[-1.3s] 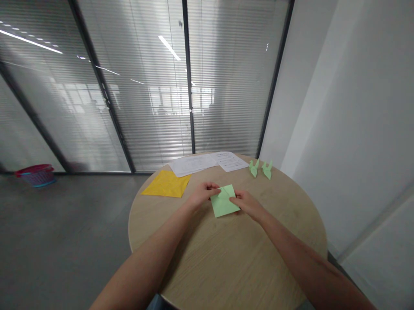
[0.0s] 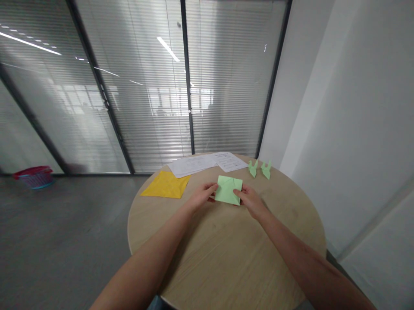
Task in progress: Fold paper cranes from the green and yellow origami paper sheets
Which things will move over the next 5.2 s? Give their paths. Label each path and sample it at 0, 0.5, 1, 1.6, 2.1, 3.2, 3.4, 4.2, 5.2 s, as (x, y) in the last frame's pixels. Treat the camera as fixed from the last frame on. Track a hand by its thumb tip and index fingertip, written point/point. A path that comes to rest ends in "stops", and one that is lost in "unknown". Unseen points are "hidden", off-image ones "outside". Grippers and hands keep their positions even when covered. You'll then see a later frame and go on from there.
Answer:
green origami paper, partly folded: (229, 190) (226, 198) (229, 193) (229, 196) (229, 201) (230, 197) (231, 193) (230, 197) (227, 200)
left hand: (219, 186)/(221, 187) (220, 196)/(221, 199) (217, 186)/(219, 186) (217, 194)/(224, 191) (215, 198)/(224, 198) (227, 195)/(225, 198) (229, 201)/(225, 206) (220, 188)/(220, 186) (224, 195)/(222, 188)
right hand: (232, 191)/(230, 186) (230, 195)/(228, 190) (234, 188)/(229, 189) (232, 190)/(228, 192) (230, 194)/(226, 196) (232, 191)/(228, 191) (234, 188)/(230, 188) (232, 191)/(229, 191) unknown

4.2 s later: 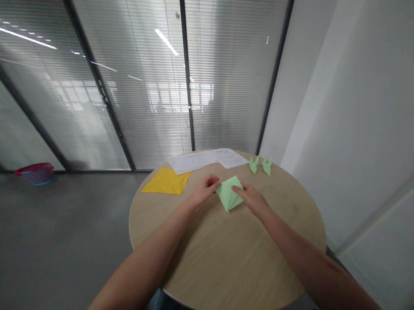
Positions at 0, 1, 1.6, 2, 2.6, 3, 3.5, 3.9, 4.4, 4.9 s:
green origami paper, partly folded: (230, 193) (228, 196) (228, 197) (229, 198) (226, 199) (226, 203) (228, 197) stops
left hand: (221, 184)/(220, 182) (224, 191)/(222, 185) (223, 187)/(225, 186) (224, 185)/(227, 185) (224, 188)/(223, 193) (225, 192)/(225, 196) (222, 185)/(220, 192) (218, 184)/(217, 191) stops

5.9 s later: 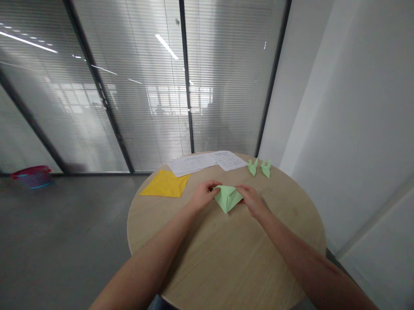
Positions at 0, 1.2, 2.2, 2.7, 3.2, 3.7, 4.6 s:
green origami paper, partly folded: (228, 198) (223, 193) (225, 193) (225, 192) (225, 189) (225, 191) (231, 196)

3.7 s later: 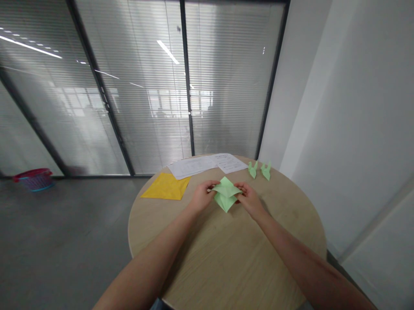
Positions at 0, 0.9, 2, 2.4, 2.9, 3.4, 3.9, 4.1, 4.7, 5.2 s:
green origami paper, partly folded: (226, 194) (231, 199) (231, 199) (229, 202) (224, 198) (227, 200) (227, 202) (230, 203) (226, 195) (226, 201)
left hand: (214, 192)/(221, 184) (223, 193)/(228, 191) (223, 195)/(229, 193) (225, 194)/(228, 192) (219, 189)/(220, 182) (220, 193)/(223, 195) (220, 196)/(229, 191) (221, 198)/(229, 193) (218, 189)/(219, 179) (222, 191)/(225, 188)

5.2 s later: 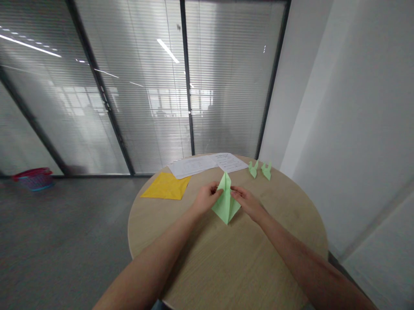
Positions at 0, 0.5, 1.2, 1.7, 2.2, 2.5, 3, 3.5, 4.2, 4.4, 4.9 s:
green origami paper, partly folded: (226, 201) (220, 204) (218, 208) (218, 208) (217, 210) (218, 209) (224, 199) (221, 189) stops
left hand: (222, 191)/(226, 188) (219, 189)/(219, 190) (219, 187)/(221, 184) (216, 183)/(218, 181) (217, 184)/(220, 181) (217, 184)/(217, 174) (222, 190)/(224, 187) (214, 184)/(214, 182) (216, 184)/(214, 180) (215, 183)/(215, 178) (212, 180)/(213, 178)
right hand: (231, 193)/(227, 189) (227, 202)/(222, 189) (224, 209)/(220, 202) (228, 196)/(220, 195) (222, 204)/(218, 196) (222, 205)/(219, 195) (229, 197)/(224, 189) (226, 199)/(227, 185) (231, 193)/(230, 181) (230, 194)/(226, 185) (229, 195)/(226, 187)

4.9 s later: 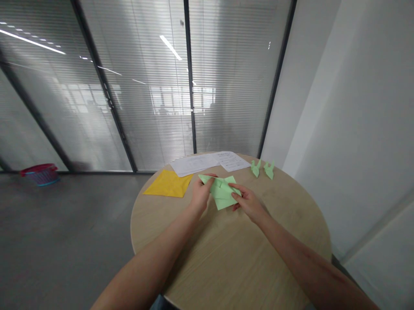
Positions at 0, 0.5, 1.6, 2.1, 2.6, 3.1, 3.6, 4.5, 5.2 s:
green origami paper, partly folded: (223, 190) (224, 189) (221, 189) (224, 200) (230, 194) (231, 191) (230, 186) (228, 189) (226, 197)
left hand: (214, 179)/(215, 176) (212, 175)/(214, 173) (218, 183)/(220, 183) (224, 188)/(223, 195) (221, 189)/(223, 190) (226, 192)/(232, 191) (229, 187)/(234, 185) (225, 187)/(227, 183) (226, 194)/(227, 194)
right hand: (231, 194)/(227, 185) (233, 192)/(228, 187) (231, 195)/(227, 187) (230, 195)/(230, 196) (235, 190)/(235, 190) (236, 189)/(236, 190) (231, 194)/(228, 187) (234, 190)/(232, 188) (232, 194)/(232, 194)

